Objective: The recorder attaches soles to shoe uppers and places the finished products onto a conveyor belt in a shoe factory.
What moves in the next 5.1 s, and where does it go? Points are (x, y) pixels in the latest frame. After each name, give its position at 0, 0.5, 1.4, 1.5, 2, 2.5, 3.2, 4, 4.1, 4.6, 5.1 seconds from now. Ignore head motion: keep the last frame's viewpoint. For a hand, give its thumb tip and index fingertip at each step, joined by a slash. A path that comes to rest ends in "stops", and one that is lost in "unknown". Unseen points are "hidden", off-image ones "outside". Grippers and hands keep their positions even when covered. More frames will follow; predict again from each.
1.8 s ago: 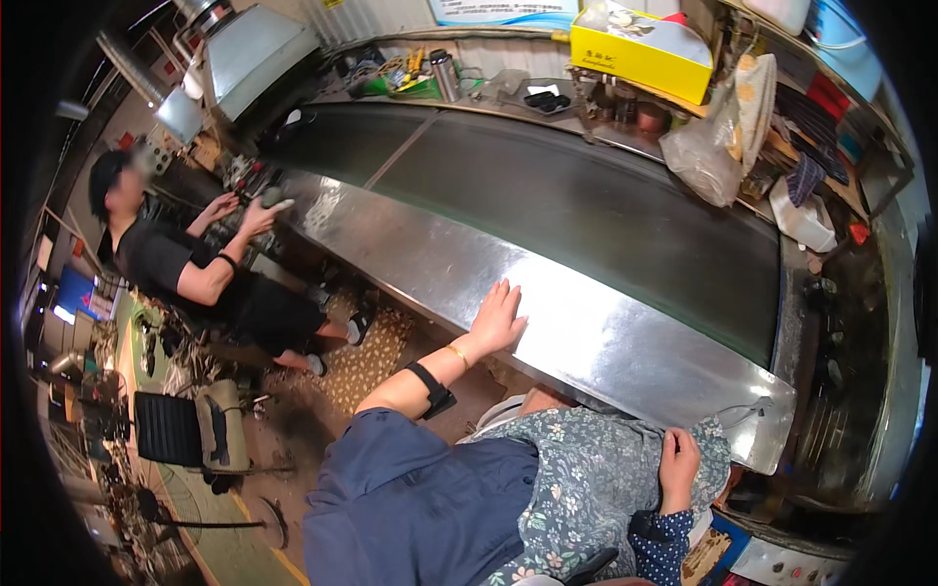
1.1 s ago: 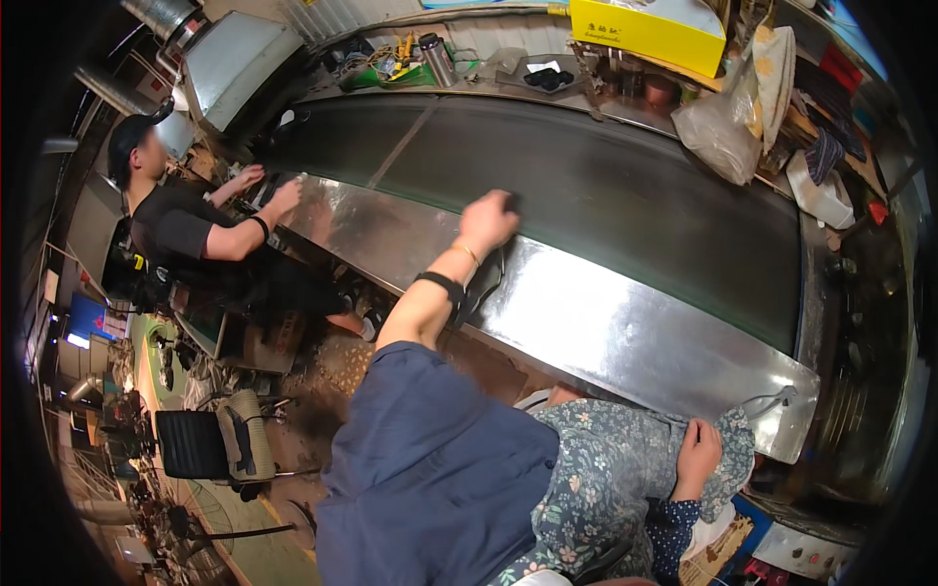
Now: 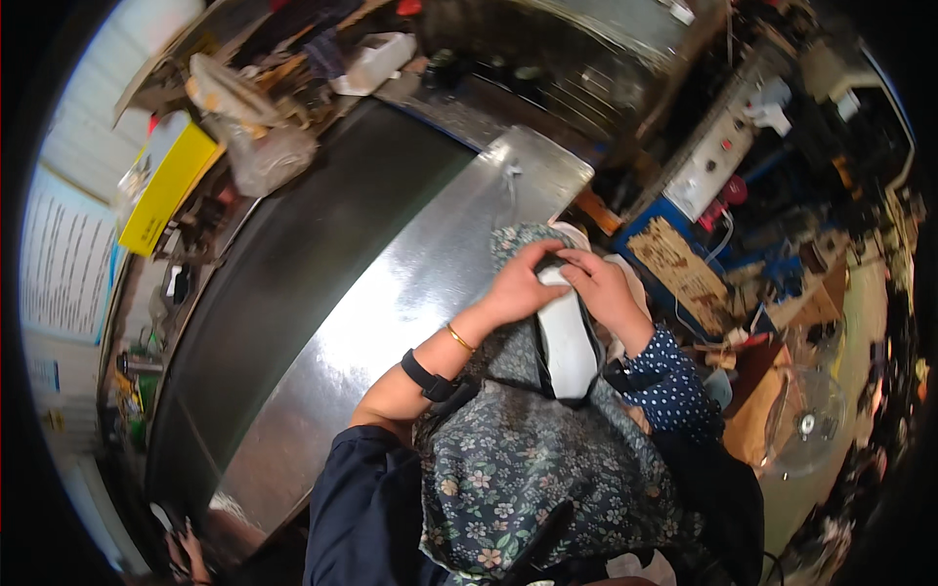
black shoe with white insole: (566, 331) (553, 334) (545, 303) (532, 301) (543, 310) (546, 324) (550, 324) (595, 209) (599, 121) hidden hidden
left hand: (568, 290)/(558, 238) (551, 287)/(546, 257) (538, 249)/(535, 253) (525, 259)/(507, 272) (522, 238)/(534, 230) (559, 252)/(565, 246) (577, 296)/(575, 240) (459, 237)/(451, 214) (461, 237)/(454, 215) (463, 239)/(457, 216) (425, 92)/(394, 88)
right hand: (565, 271)/(565, 256) (571, 296)/(557, 309) (565, 305)/(570, 287) (549, 312)/(560, 299) (565, 322)/(575, 292) (569, 250)/(549, 242) (575, 265)/(565, 240) (682, 206)/(643, 202) (649, 116)/(632, 114) (530, 170)/(533, 154) (531, 173)/(546, 152)

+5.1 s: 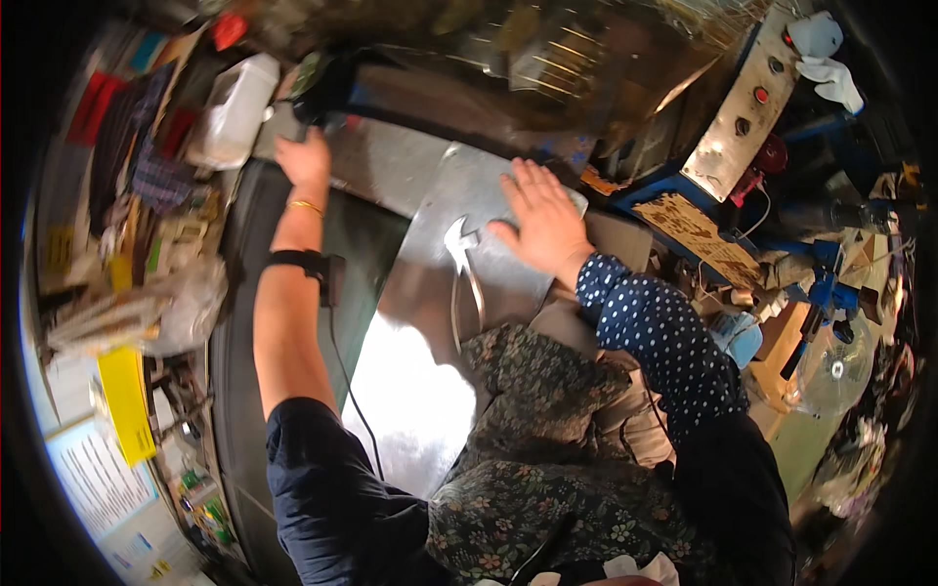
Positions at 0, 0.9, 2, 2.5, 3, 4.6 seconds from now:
left hand: (316, 125)/(276, 137) (346, 442)/(323, 454) (342, 431)/(324, 441) unknown
right hand: (497, 224)/(510, 177) (511, 195)/(517, 155) unknown

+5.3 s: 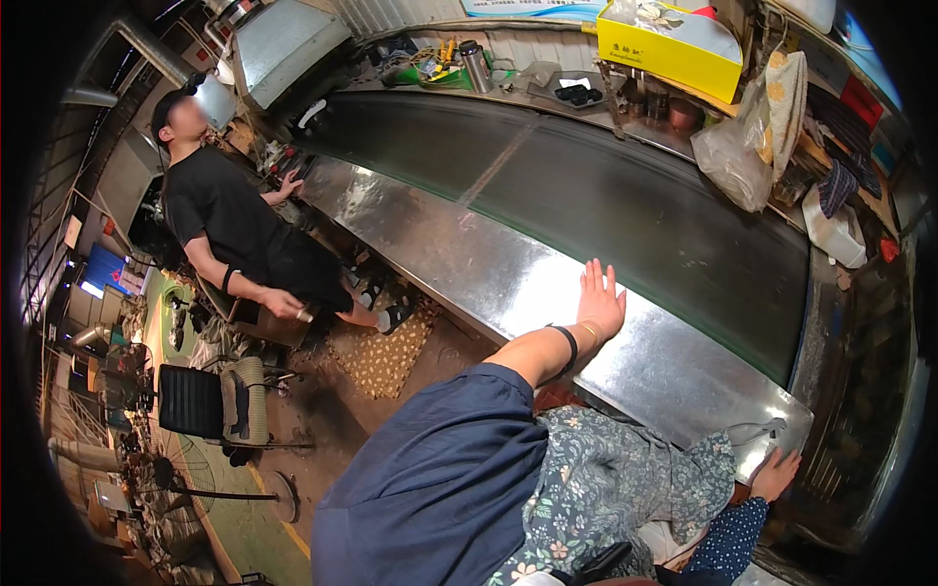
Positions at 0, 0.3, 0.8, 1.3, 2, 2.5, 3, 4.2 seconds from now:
brown pointed shoe with white insole: hidden hidden hidden hidden hidden hidden (519, 164) (677, 252)
right hand: (780, 451)/(797, 452) (780, 450)/(797, 451) (758, 472)/(772, 468) (686, 497)/(715, 504) (686, 500)/(713, 504) (692, 503)/(717, 505) (694, 506)/(718, 508) (699, 507)/(721, 508)

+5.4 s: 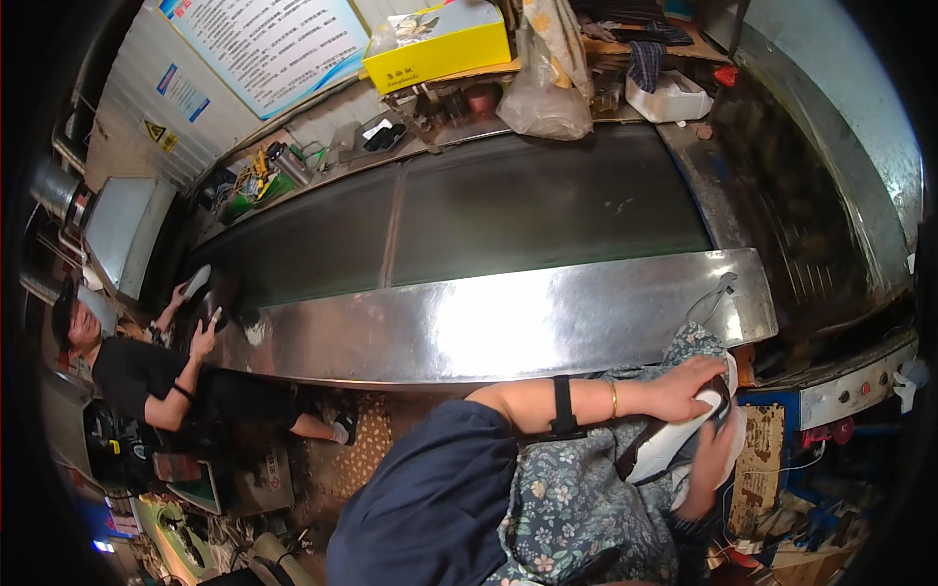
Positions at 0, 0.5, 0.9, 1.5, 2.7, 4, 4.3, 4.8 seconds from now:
brown pointed shoe with white insole: (674, 428) (675, 435) (680, 440) (688, 422) (689, 416) (698, 504) (784, 375) (832, 261)
left hand: (702, 406)/(722, 362) (689, 408)/(703, 382) (698, 405)/(707, 385) (673, 396)/(653, 388) (725, 384)/(727, 385) (710, 403)/(720, 388) (671, 324)/(678, 299) (672, 326)/(676, 301)
right hand: (707, 417)/(717, 399) (678, 427)/(678, 418) (676, 439)/(695, 420) (685, 415)/(709, 404) (717, 391)/(713, 376) (723, 524)/(704, 502) (799, 424)/(789, 401) (681, 363)/(680, 350)

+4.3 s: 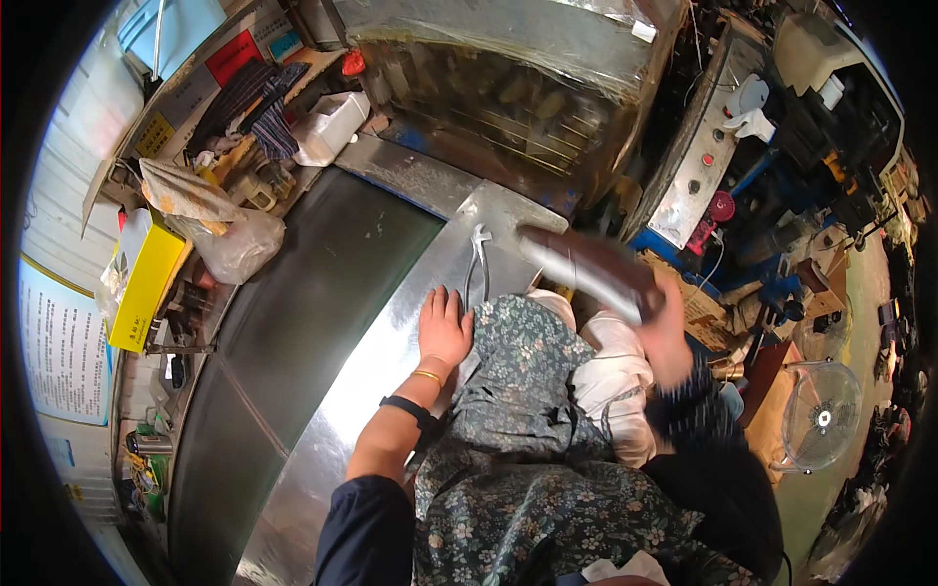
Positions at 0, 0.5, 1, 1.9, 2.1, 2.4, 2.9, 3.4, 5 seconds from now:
brown pointed shoe with white insole: (591, 272) (553, 123) hidden hidden hidden hidden (575, 136) (575, 152) hidden
left hand: (468, 316)/(453, 292) (470, 317)/(455, 295) (469, 310)/(453, 289) (468, 312)/(452, 291) (469, 313)/(453, 292) (470, 320)/(456, 296) (471, 335)/(456, 307) (471, 330)/(456, 303) (367, 443)/(339, 426)
right hand: (660, 276)/(631, 268) (490, 353)/(482, 341) (749, 248)/(739, 227) (689, 238)/(681, 221) unknown

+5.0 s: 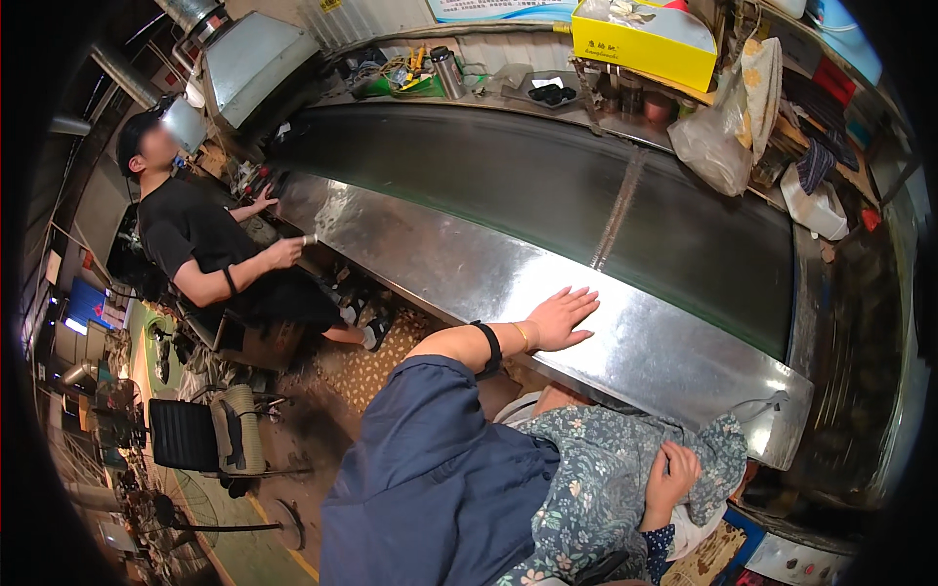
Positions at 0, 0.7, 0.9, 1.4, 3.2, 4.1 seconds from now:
brown pointed shoe with white insole: hidden hidden hidden hidden (465, 182) (500, 178)
left hand: (589, 334)/(596, 301) (583, 327)/(590, 307) (572, 322)/(568, 318) (603, 348)/(600, 349) (618, 375)/(620, 365) (483, 205)/(468, 181)

